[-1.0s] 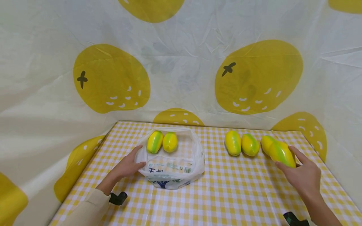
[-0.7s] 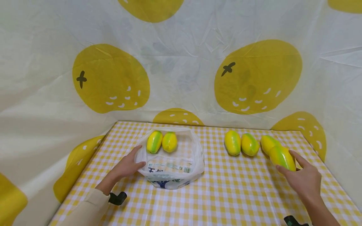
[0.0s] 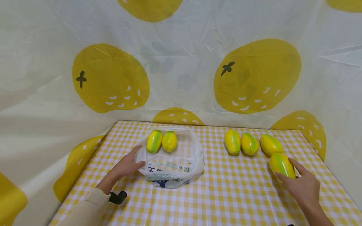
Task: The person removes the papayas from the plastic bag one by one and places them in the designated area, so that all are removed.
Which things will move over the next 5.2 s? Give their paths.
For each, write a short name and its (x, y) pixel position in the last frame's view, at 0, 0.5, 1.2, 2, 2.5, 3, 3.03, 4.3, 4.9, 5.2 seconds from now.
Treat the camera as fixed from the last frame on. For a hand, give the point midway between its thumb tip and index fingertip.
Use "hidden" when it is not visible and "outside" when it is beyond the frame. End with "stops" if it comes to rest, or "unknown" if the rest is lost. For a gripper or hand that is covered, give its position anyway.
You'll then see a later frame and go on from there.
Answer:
right hand: (289, 165) (289, 167) (288, 164) (277, 156) (253, 150) (238, 150) (237, 150) (205, 145) (191, 144) (185, 143)

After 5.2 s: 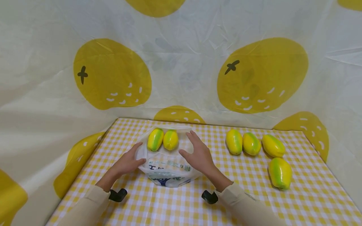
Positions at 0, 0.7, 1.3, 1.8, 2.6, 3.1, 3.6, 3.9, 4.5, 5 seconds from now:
yellow-green papaya: (171, 140) (171, 140) (170, 140) (170, 140) (173, 140) (177, 138) (184, 137) (189, 137) (202, 136) (216, 138)
right hand: (187, 142) (176, 139) (171, 137) (171, 137) (174, 139) (178, 138) (185, 137) (190, 136) (204, 136) (218, 138)

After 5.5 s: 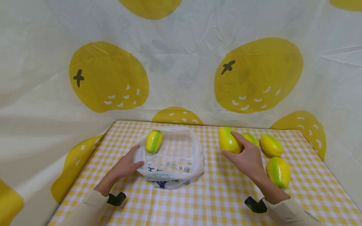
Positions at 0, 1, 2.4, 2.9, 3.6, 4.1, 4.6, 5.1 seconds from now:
yellow-green papaya: (229, 141) (253, 151) (256, 166) (255, 168) (254, 169) stops
right hand: (231, 142) (256, 152) (258, 166) (257, 168) (257, 169) (257, 169) (256, 168) (255, 161)

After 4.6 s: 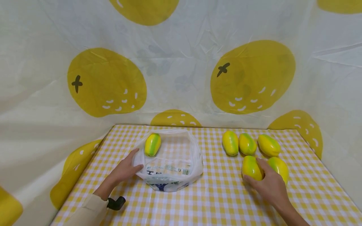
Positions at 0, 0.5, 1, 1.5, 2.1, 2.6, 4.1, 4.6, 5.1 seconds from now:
right hand: (254, 168) (253, 161) (240, 155) (228, 152) (213, 150) (203, 146) (174, 145) (167, 145) (160, 144)

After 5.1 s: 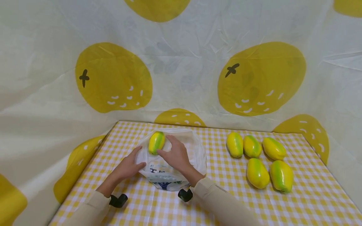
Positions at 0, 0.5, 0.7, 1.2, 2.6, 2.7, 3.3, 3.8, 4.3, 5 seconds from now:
yellow-green papaya: (157, 143) (156, 142) (156, 142) (156, 142) (162, 141) (163, 142) (174, 142) (183, 144) (193, 144) (209, 146)
right hand: (164, 143) (160, 140) (157, 140) (159, 139) (165, 141) (166, 141) (176, 141) (187, 142) (197, 142) (214, 144)

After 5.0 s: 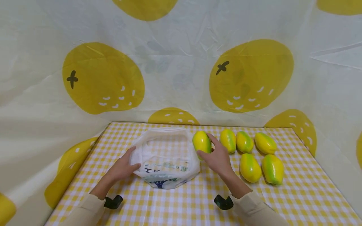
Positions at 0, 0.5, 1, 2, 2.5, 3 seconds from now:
yellow-green papaya: (202, 144) (213, 148) (219, 153) (223, 160) (224, 161) (221, 162)
right hand: (207, 142) (218, 146) (225, 150) (229, 159) stops

